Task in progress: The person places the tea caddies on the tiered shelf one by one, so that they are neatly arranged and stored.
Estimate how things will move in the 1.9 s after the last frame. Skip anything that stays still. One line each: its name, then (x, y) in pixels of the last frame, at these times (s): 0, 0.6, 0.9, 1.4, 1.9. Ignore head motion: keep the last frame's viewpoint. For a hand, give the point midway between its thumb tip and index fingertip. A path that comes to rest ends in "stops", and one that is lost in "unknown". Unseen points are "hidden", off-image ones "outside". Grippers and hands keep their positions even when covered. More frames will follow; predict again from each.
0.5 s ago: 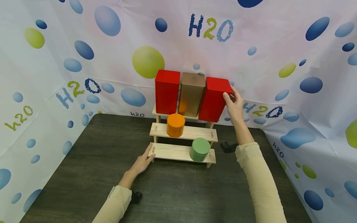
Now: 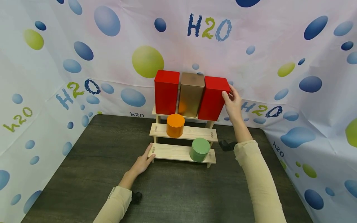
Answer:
right hand: (226, 87) (224, 90) (225, 92) (229, 100) (231, 114)

